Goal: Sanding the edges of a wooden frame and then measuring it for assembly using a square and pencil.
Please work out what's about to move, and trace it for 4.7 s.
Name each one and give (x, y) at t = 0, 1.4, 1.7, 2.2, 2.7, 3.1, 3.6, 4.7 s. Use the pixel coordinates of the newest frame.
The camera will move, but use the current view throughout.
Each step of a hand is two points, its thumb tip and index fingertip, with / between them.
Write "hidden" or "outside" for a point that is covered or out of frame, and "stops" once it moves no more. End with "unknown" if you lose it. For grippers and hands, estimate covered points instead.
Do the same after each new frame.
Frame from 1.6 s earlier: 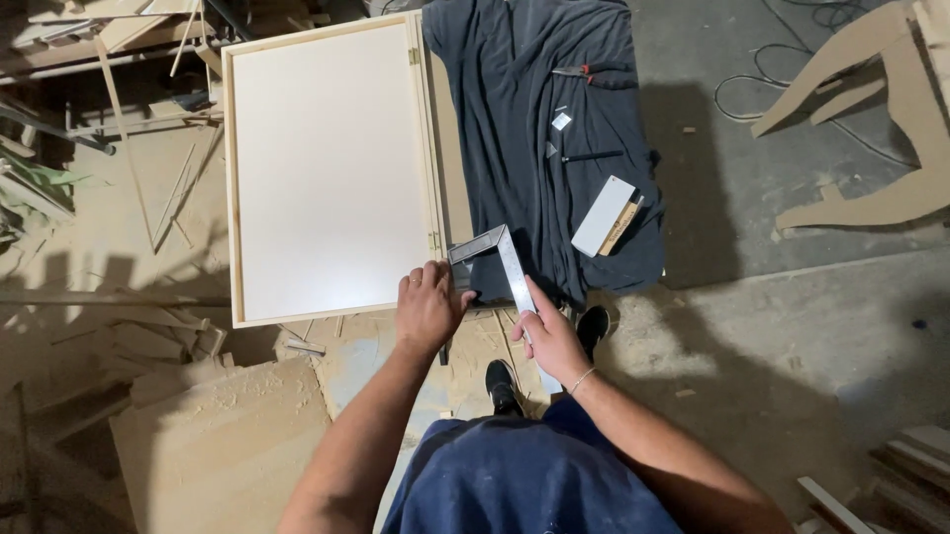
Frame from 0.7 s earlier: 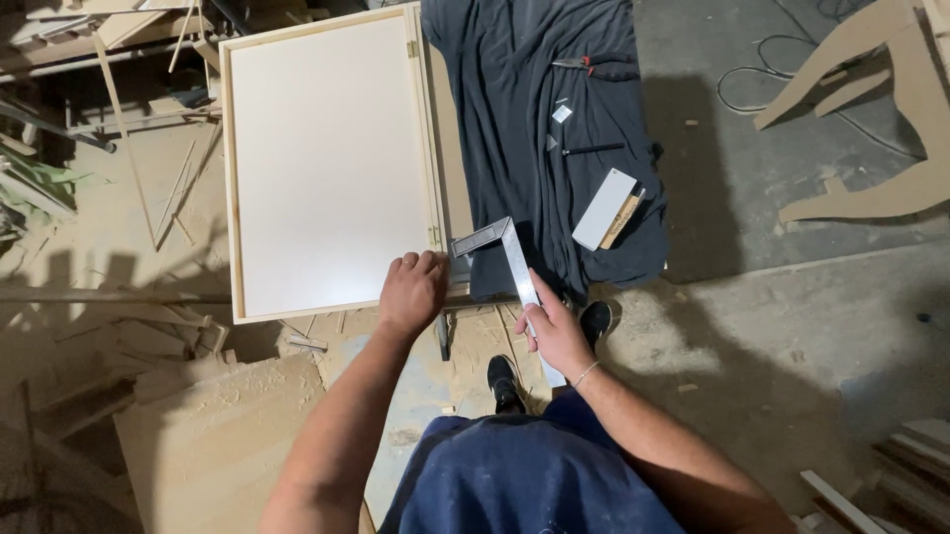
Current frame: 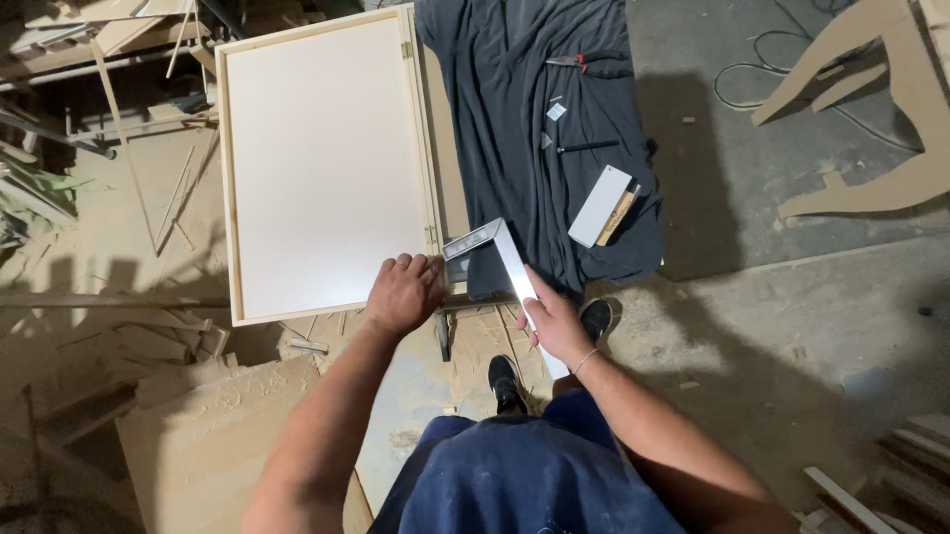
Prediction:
metal try square: (511, 258) (507, 258) (511, 257) (507, 261) (509, 262) (506, 265) (506, 273) (516, 277)
right hand: (530, 300)/(527, 266) (525, 305)/(521, 271) (525, 308)/(523, 275) (524, 309)/(522, 275) (523, 312)/(523, 277) (518, 317)/(520, 283) (517, 328)/(520, 290) (514, 330)/(521, 295)

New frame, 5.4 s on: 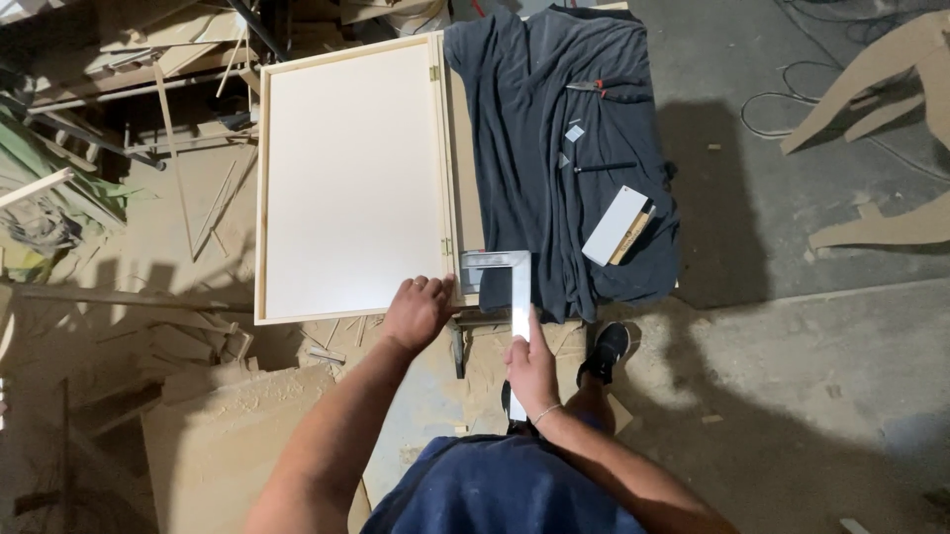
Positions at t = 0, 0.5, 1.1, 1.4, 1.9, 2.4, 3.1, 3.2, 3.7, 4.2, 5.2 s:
metal try square: (521, 289) (516, 289) (609, 334) (748, 373) (907, 264) outside hidden hidden hidden hidden hidden
small square metal plate: (574, 133) (574, 133) (574, 133) (574, 133) (574, 133) (574, 133) (582, 129) (577, 137) (554, 182) hidden hidden
right hand: (523, 343)/(532, 307) (521, 344)/(530, 307) (618, 396)/(621, 355) (730, 437)/(753, 398) (893, 326)/(914, 290) outside outside outside (760, 40)/(738, 47) (581, 125)/(574, 121) (617, 101)/(608, 113)

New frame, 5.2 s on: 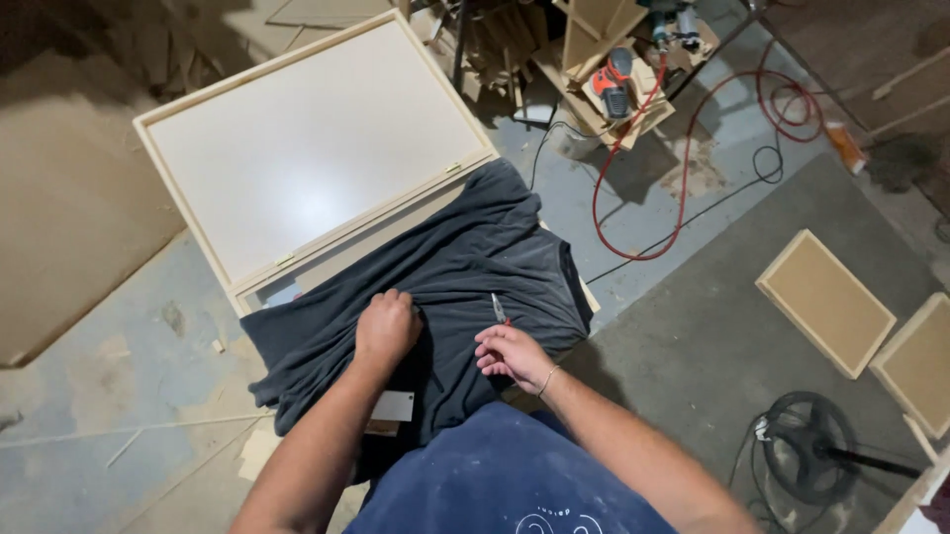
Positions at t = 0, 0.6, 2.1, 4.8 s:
left hand: (410, 320)/(403, 311) (494, 361)/(485, 353) (584, 421)/(582, 385) (514, 453)/(504, 447)
right hand: (485, 342)/(477, 339) (528, 333)/(502, 351) (691, 484)/(665, 481) outside

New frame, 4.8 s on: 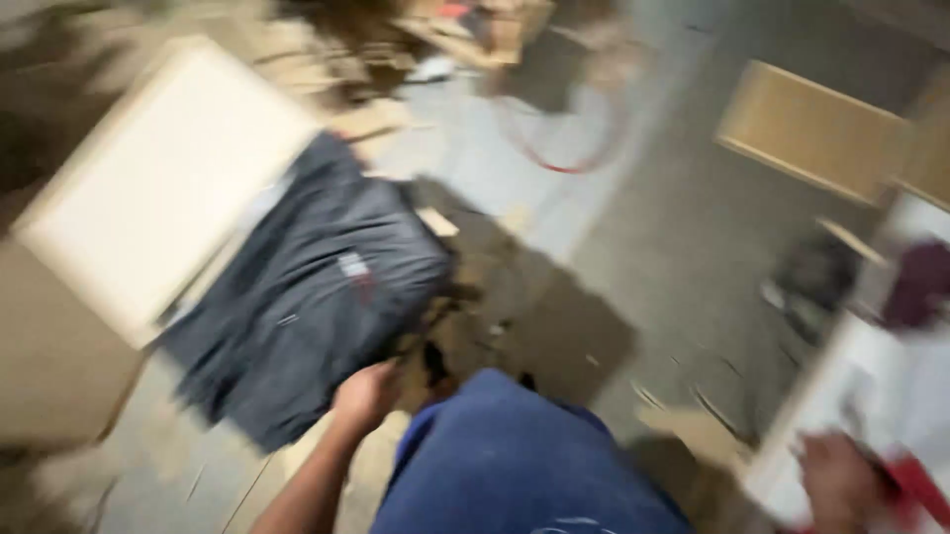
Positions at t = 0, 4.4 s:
left hand: (400, 382)/(395, 380) (331, 405)/(322, 395)
right hand: (826, 469)/(814, 440) (411, 168)/(407, 145)

